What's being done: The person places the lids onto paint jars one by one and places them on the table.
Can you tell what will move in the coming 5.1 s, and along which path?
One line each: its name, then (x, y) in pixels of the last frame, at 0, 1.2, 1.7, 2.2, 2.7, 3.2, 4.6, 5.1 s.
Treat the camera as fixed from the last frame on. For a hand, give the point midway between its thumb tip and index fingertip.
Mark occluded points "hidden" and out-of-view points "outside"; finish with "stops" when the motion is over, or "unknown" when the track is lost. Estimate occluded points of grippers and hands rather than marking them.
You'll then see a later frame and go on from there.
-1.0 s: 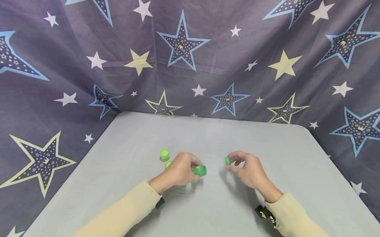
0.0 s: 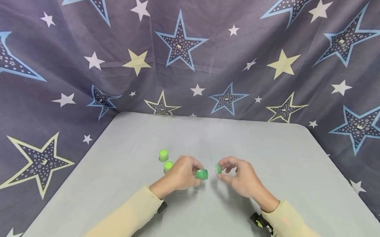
dark green jar lid: (218, 169) (213, 176) stops
right hand: (213, 170) (208, 176) (207, 178) (206, 179) (205, 178) (208, 179) stops

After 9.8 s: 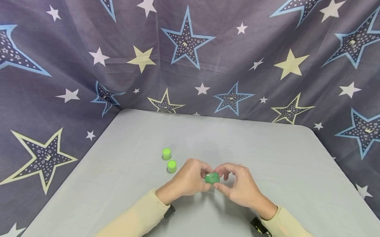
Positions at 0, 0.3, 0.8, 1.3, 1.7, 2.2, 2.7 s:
dark green paint jar: (210, 178) (209, 178) (209, 178) (209, 177) (208, 175) (203, 171) (200, 171)
dark green jar lid: (216, 178) (216, 177) (216, 176) (215, 175) (213, 175) (206, 169) (202, 168)
left hand: (206, 181) (206, 181) (207, 182) (206, 180) (206, 177) (200, 173) (196, 172)
right hand: (209, 179) (209, 179) (209, 179) (210, 176) (213, 171) (215, 170) (216, 170)

